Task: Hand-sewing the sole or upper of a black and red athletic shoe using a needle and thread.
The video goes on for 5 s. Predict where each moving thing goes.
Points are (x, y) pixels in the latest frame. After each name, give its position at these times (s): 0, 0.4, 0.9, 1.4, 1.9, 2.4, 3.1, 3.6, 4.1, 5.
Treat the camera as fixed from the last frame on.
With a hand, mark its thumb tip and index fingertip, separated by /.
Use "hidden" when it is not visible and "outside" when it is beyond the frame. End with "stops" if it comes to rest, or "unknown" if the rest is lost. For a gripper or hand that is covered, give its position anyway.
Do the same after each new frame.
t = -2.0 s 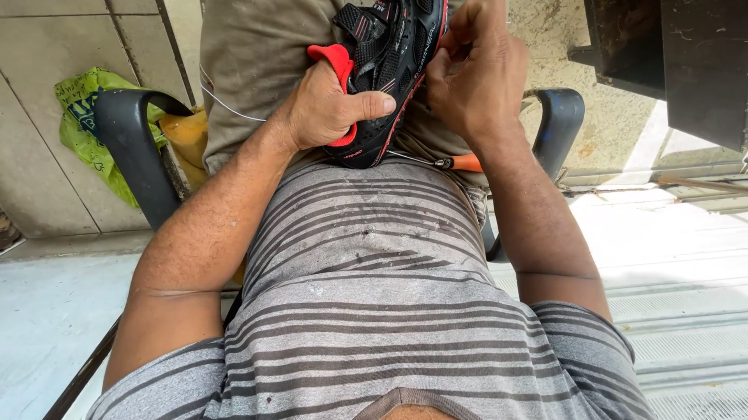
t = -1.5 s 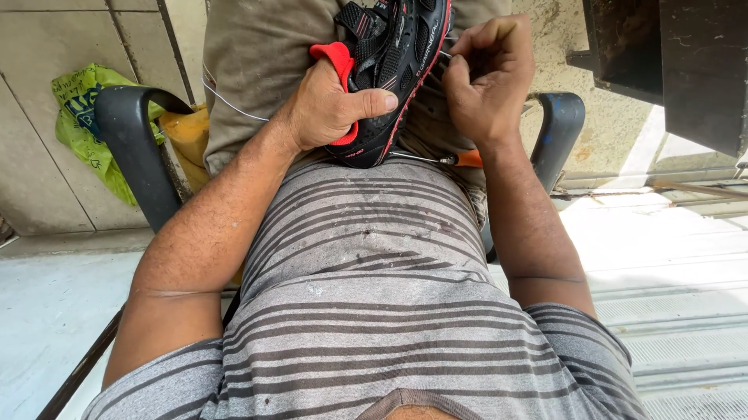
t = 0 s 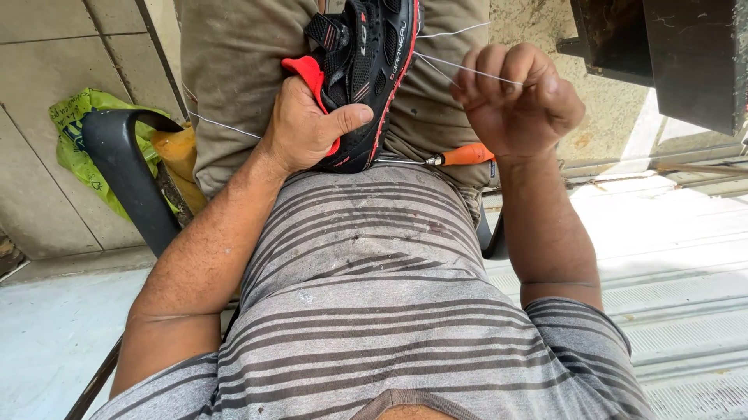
black and red athletic shoe: (365, 70) (365, 71) (362, 73) (373, 62) (359, 66) (350, 75) (358, 71) (352, 109) stops
orange-handled stitching awl: (444, 159) (444, 159) (444, 159) (444, 159) (444, 159) (444, 159) (474, 174) (464, 157) (454, 156) (458, 144)
white sewing thread: (450, 64) (449, 83) (443, 40) (483, 31) (248, 95) (239, 134) (437, 78) stops
left hand: (370, 109)/(361, 76) (367, 100)/(368, 70) (335, 124)/(322, 119) (248, 103)/(188, 43) (288, 145)/(302, 168) (282, 194)/(277, 210) (350, 113)/(328, 9) (335, 146)/(333, 45) (333, 146)/(330, 46) (337, 145)/(338, 48)
right hand: (540, 85)/(514, 98) (521, 143)/(513, 160) (540, 60)/(569, 33) (708, 75)/outside (376, 67)/(431, 42) (372, 76)/(419, 62) (472, 190)/(472, 162) (470, 180)/(472, 146) (461, 175)/(458, 144) (465, 162)/(459, 135)

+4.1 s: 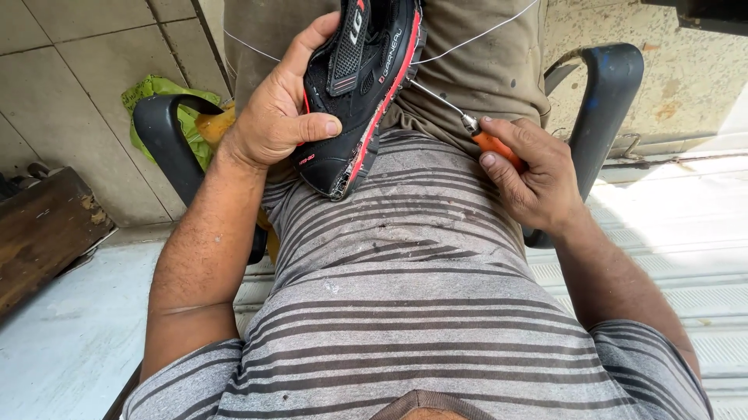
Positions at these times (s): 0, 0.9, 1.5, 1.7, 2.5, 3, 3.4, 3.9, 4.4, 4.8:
black and red athletic shoe: (362, 84) (362, 84) (363, 90) (362, 90) (354, 93) (352, 97) (351, 96) (349, 94) (346, 92) (357, 94)
orange-handled stitching awl: (479, 134) (482, 121) (473, 133) (472, 131) (459, 133) (457, 120) (455, 115) (455, 103) (452, 101) (462, 103)
left hand: (341, 127)/(340, 15) (345, 126)/(345, 18) (345, 133)/(354, 33) (341, 134)/(350, 34) (337, 132)/(344, 34) (336, 129)/(345, 37) (337, 128)/(350, 42) (336, 126)/(346, 44) (335, 123)/(344, 42) (345, 122)/(344, 32)
right hand: (487, 155)/(485, 121) (492, 141)/(487, 110) (491, 152)/(479, 124) (488, 154)/(474, 128) (482, 147)/(463, 122) (468, 142)/(462, 109) (467, 137)/(460, 104) (464, 132)/(456, 94) (464, 127)/(455, 90) (471, 128)/(464, 93)

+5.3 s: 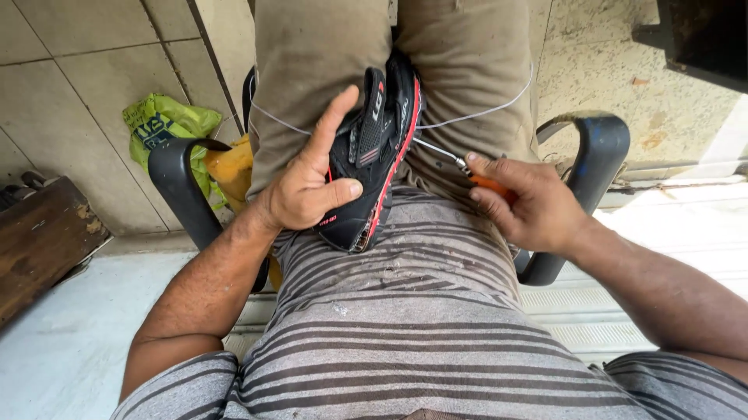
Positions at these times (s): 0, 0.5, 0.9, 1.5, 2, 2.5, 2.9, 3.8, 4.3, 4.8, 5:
black and red athletic shoe: (374, 152) (371, 145) (367, 146) (369, 145) (367, 141) (394, 142) (400, 145) (396, 142) stops
orange-handled stitching awl: (470, 174) (469, 163) (468, 160) (463, 153) (422, 133) hidden hidden hidden hidden hidden hidden
white sewing thread: (456, 120) (456, 120) (456, 120) (456, 120) (456, 120) (456, 120) (456, 120) (274, 176) (257, 179) stops
left hand: (360, 188)/(351, 93) (356, 177)/(361, 97) (354, 174)/(360, 99) (355, 172)/(359, 101) (355, 183)/(356, 98) (391, 189)/(354, 82) (372, 183)/(361, 57) (216, 223)/(216, 217) (397, 237)/(379, 196) (413, 189)/(415, 170) (412, 196)/(413, 161)
right hand: (476, 193)/(467, 161) (476, 179)/(464, 150) (475, 175)/(462, 146) (470, 170)/(458, 143) (429, 167)/(426, 132) (429, 135)/(455, 137) (432, 126)/(463, 133) (435, 134)/(469, 134) (434, 132)/(456, 139) (440, 122)/(450, 137) (437, 126)/(444, 136)

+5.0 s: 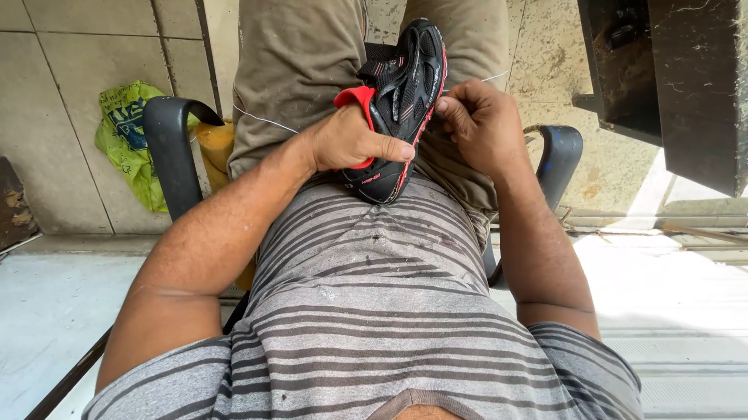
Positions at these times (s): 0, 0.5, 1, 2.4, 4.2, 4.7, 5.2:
black and red athletic shoe: (400, 107) (401, 113) (376, 100) (357, 100) (382, 105) (372, 110) (375, 118)
orange-handled stitching awl: hidden hidden (426, 140) (426, 181) (447, 188) stops
white sewing thread: (271, 123) (275, 129) (444, 71) (444, 71) (466, 87) (325, 125) (263, 147)
left hand: (418, 148)/(419, 122) (403, 145)/(385, 121) (375, 129)/(381, 104) (356, 125)/(361, 95) (88, 99)/(61, 88) (331, 136)/(301, 138) (311, 198)/(300, 225)
right hand: (439, 100)/(445, 111) (425, 109)/(457, 121) (417, 157)/(442, 137) (437, 160)/(440, 154) unknown

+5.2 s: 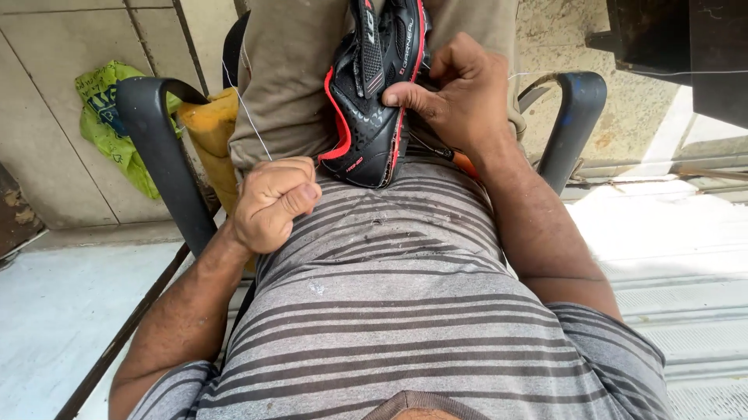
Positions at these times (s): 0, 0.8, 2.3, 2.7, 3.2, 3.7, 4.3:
black and red athletic shoe: (374, 84) (382, 64) (363, 87) (364, 87) (368, 94) (361, 91) (356, 93)
orange-handled stitching awl: (456, 159) (462, 155) (471, 132) (479, 118) stops
white sewing thread: (257, 134) (453, 67) stops
left hand: (316, 185)/(307, 214) (393, 88)/outside (366, 112)/(356, 9) (371, 112)/(369, 12) (371, 107)/(363, 10) (368, 105)/(367, 5) (366, 106)/(360, 10)
right hand: (390, 94)/(446, 85) (466, 168)/(468, 146) (481, 146)/(473, 118) (492, 135)/(479, 105) (487, 134)/(470, 104) (478, 127)/(456, 97) (475, 133)/(467, 94)

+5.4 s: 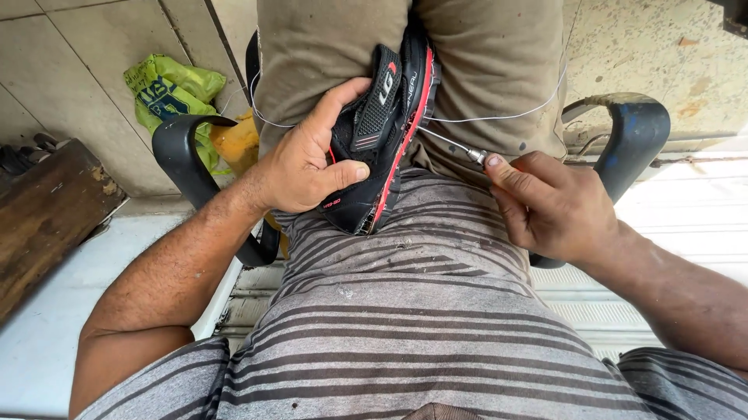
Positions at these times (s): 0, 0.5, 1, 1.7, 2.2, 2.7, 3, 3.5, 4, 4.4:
black and red athletic shoe: (381, 128) (381, 129) (378, 127) (376, 126) (372, 129) (372, 133) (374, 148) (397, 154) (405, 139) (402, 142)
orange-handled stitching awl: (484, 160) (483, 159) (480, 157) (475, 151) (471, 153) (461, 153) hidden hidden hidden hidden
white sewing thread: (465, 120) (465, 120) (465, 120) (465, 120) (465, 120) (465, 120) (465, 120) (465, 120) (341, 112) (276, 167)
left hand: (366, 167)/(365, 82) (364, 167)/(370, 86) (363, 166)/(369, 86) (361, 164)/(370, 87) (362, 168)/(361, 86) (362, 168)/(363, 83) (358, 195)/(343, 61) (359, 187)/(369, 60) (350, 170)/(320, 97) (194, 227)/(199, 221)
right hand: (501, 187)/(490, 161) (500, 189)/(490, 158) (492, 185)/(483, 161) (493, 177)/(480, 152) (484, 177)/(477, 151) (467, 174)/(465, 144) (426, 143)/(435, 126) (438, 128)/(477, 150) (442, 132)/(471, 149) (445, 128)/(474, 145)

